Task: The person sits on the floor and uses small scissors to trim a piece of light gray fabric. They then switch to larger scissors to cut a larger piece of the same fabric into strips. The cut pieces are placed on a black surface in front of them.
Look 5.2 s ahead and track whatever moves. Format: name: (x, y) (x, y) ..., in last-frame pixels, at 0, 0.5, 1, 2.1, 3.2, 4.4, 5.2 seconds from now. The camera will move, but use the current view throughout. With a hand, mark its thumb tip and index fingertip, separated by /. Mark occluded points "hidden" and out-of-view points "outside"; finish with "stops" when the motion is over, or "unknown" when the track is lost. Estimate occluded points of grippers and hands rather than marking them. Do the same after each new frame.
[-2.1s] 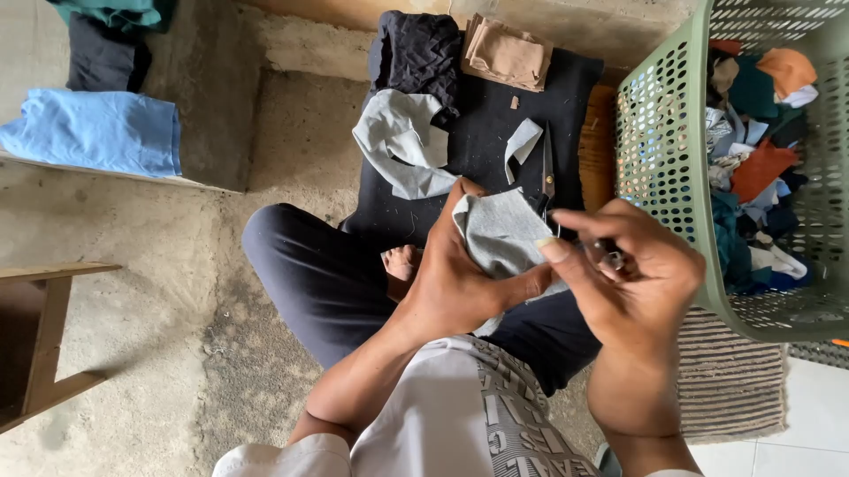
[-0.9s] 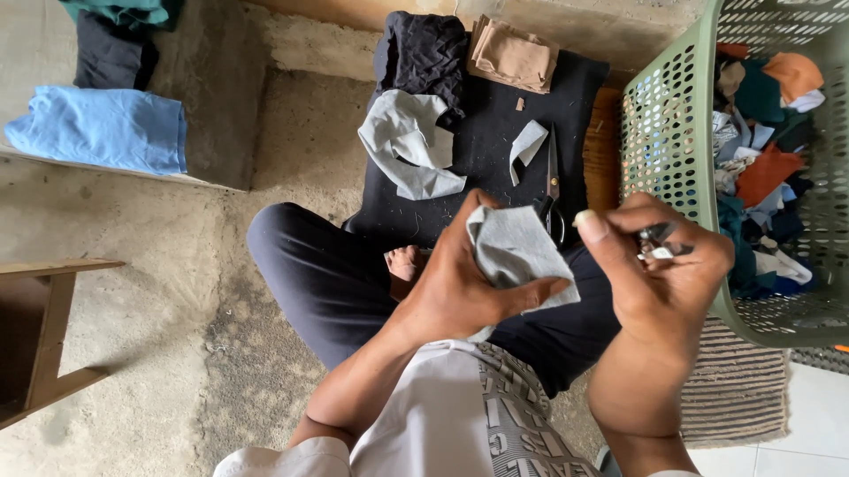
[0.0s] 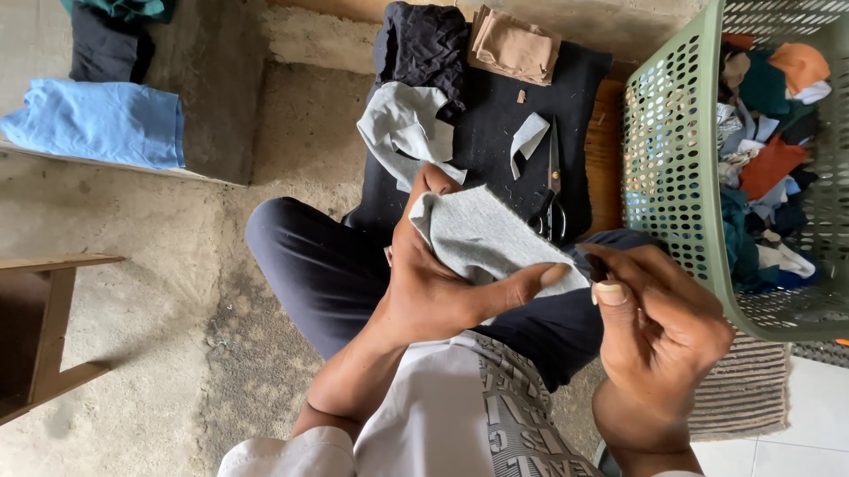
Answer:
light gray fabric strip: (486, 236) (485, 246) (488, 247) (489, 248) (495, 250) (498, 252) (514, 249)
small metal thread snips: (592, 266) (588, 279) (584, 277) (578, 278) (575, 275) (572, 269) (596, 266)
left hand: (552, 276)/(462, 220) (551, 284)/(463, 231) (557, 288)/(468, 230) (560, 295)/(470, 231) (561, 301)/(478, 239) (560, 302)/(480, 238) (560, 299)/(498, 232)
right hand: (604, 272)/(591, 275) (601, 282)/(588, 295) (600, 279)/(585, 278) (595, 281)/(581, 277) (590, 283)/(574, 267) (592, 281)/(576, 257) (604, 281)/(578, 270)

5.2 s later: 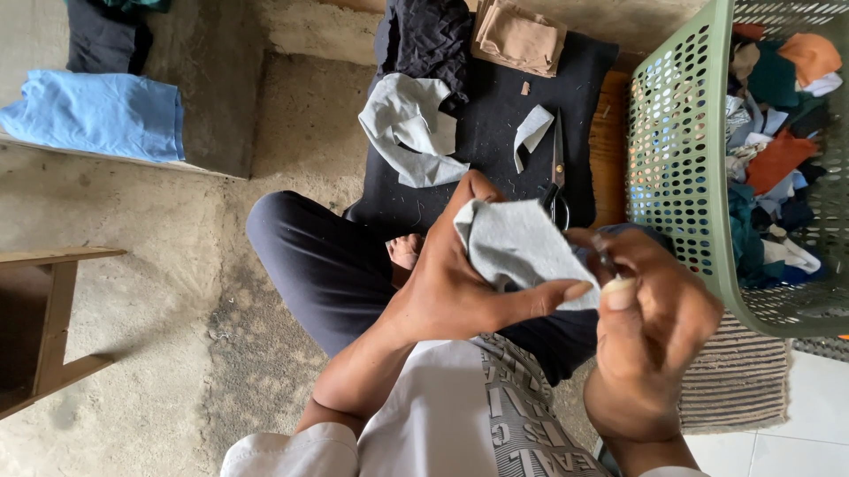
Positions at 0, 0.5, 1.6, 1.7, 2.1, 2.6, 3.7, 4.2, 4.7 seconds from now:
small metal thread snips: (604, 262) (621, 251) (579, 247) stops
left hand: (567, 296)/(503, 228) (554, 256)/(512, 213) (551, 240)/(495, 186) (552, 240)/(495, 186) (558, 245)/(500, 188) stops
right hand: (612, 278)/(585, 266) (574, 244)/(576, 255) (588, 263)/(558, 249) (589, 260)/(561, 244) (589, 261)/(558, 249) stops

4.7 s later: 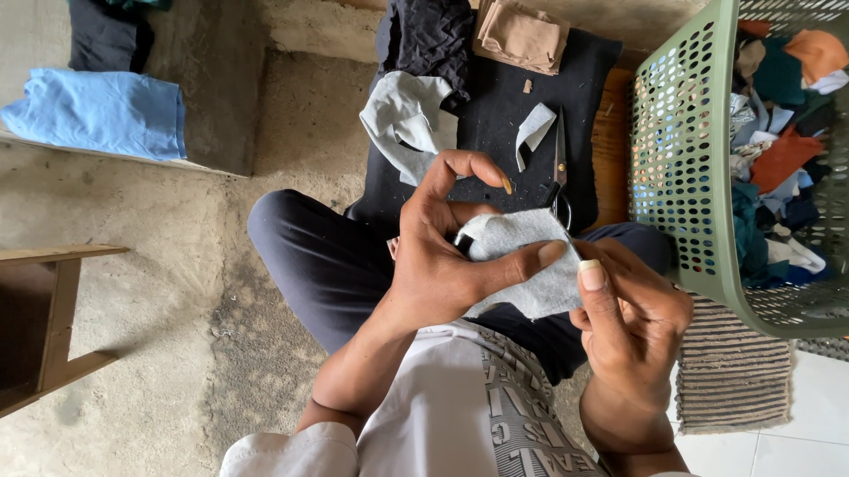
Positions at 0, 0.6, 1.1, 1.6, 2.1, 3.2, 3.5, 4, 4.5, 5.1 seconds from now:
light gray fabric strip: (520, 241) (517, 239) (519, 239) (520, 240) (524, 247) (527, 250) (527, 251) (533, 274) (552, 267) (550, 263)
small metal thread snips: (576, 250) (574, 248) (574, 247) (575, 248) (573, 251) (568, 247) (570, 254) (625, 283) (622, 269) (595, 263)
left hand: (557, 250)/(502, 189) (553, 248)/(497, 187) (556, 248)/(501, 191) (557, 248)/(497, 193) (555, 249)/(511, 191) (558, 250)/(519, 192) (554, 251)/(518, 193) (553, 252)/(540, 238) (538, 238)/(540, 239) (543, 237)/(543, 237)
right hand: (587, 260)/(557, 256) (586, 261)/(556, 257) (588, 261)/(558, 257) (589, 267)/(565, 255) (586, 271)/(556, 260) (585, 264)/(561, 255) (585, 269)/(560, 252) (580, 273)/(582, 288) (631, 289)/(614, 258) (612, 256)/(628, 310)

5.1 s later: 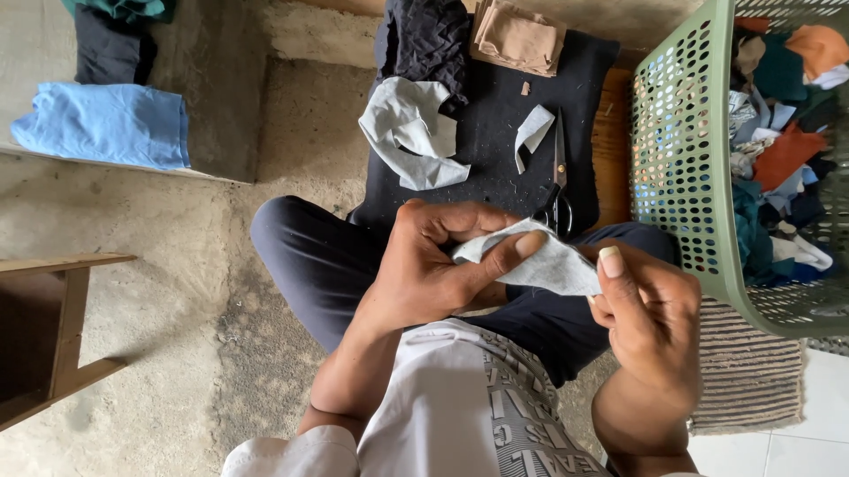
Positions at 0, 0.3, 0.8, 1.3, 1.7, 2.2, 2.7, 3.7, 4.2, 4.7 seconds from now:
light gray fabric strip: (544, 266) (541, 268) (544, 249) (546, 260) (549, 271) (545, 269) (541, 276) (535, 279) (525, 288) (520, 270)
small metal thread snips: (592, 265) (615, 274) (647, 247) (617, 254) (596, 283) (585, 269) (569, 259) (593, 239) (616, 242) (567, 254)
left hand: (537, 241)/(537, 241) (533, 247)/(531, 247) (519, 230)/(522, 240) (529, 232)/(519, 247) (538, 246)/(528, 257) (533, 237)/(516, 254) (532, 245)/(519, 256) (530, 239)/(518, 250) (533, 248)/(514, 260) (523, 233)/(518, 239)
right hand: (608, 258)/(626, 312) (567, 279)/(576, 282) (598, 245)/(592, 255) (658, 248)/(589, 237) (614, 289)/(585, 296) (598, 271)/(603, 327) (591, 273)/(579, 314) (572, 257)/(557, 233) (571, 246)/(567, 246) (586, 259)/(547, 258)

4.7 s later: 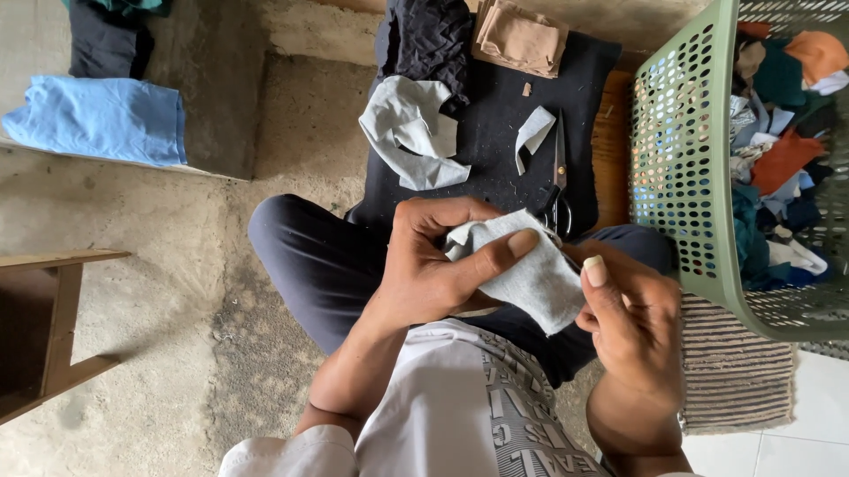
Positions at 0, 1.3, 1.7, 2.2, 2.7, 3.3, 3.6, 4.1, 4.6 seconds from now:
light gray fabric strip: (525, 276) (539, 281) (540, 282) (539, 282) (538, 282) (539, 287) (540, 287) (540, 287) (531, 278)
small metal thread snips: (570, 258) (564, 242) (565, 242) (564, 241) (564, 247) (563, 245) (563, 246) (564, 246) (587, 274)
left hand: (529, 239)/(523, 245) (547, 246)/(534, 259) (548, 246)/(528, 264) (546, 247)/(535, 258) (544, 244)/(537, 255) (549, 252)/(538, 269) (551, 253)/(537, 269) (549, 252)/(538, 269) (536, 238)/(536, 251)
right hand: (590, 264)/(550, 263) (578, 251)/(563, 272) (578, 251)/(568, 286) (579, 249)/(575, 295) (585, 257)/(560, 248) (579, 252)/(555, 273) (578, 251)/(559, 283) (579, 249)/(573, 302) (554, 278)/(571, 292)

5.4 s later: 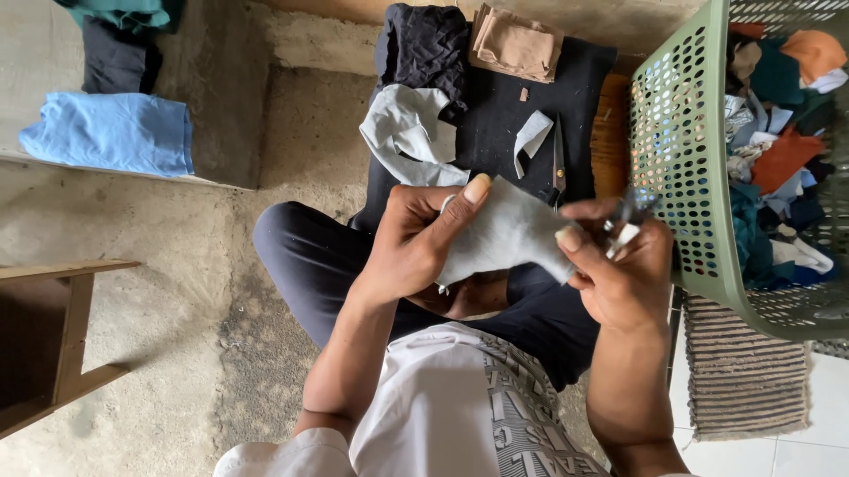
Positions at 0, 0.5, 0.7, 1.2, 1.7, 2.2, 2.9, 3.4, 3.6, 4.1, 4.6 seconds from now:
light gray fabric strip: (507, 233) (509, 229) (517, 214) (525, 164) (534, 171) (530, 186) (521, 204) (530, 212) (528, 203) (529, 225) (571, 251)
small metal thread snips: (626, 223) (655, 209) (665, 186) (680, 74) (677, 41) (687, 63) (597, 205) (603, 218) (602, 231) (610, 217) (582, 207)
left hand: (474, 190)/(468, 249) (433, 177)/(482, 207) (468, 230)/(510, 219) (512, 245)/(534, 221) (486, 282)/(502, 284) (481, 257)/(489, 255) (516, 239)/(530, 172) (510, 224)/(523, 192) (468, 193)/(508, 176) (502, 164)/(458, 172) (543, 272)/(565, 226)
right hand: (558, 235)/(563, 218) (581, 205)/(587, 205) (586, 184)/(583, 182) (601, 90)/(599, 84) (622, 46)/(625, 46) (640, 64)/(641, 65) (542, 203)/(553, 193) (555, 214)/(562, 209) (549, 226)/(560, 216) (577, 230)/(570, 223) (584, 227)/(574, 241)

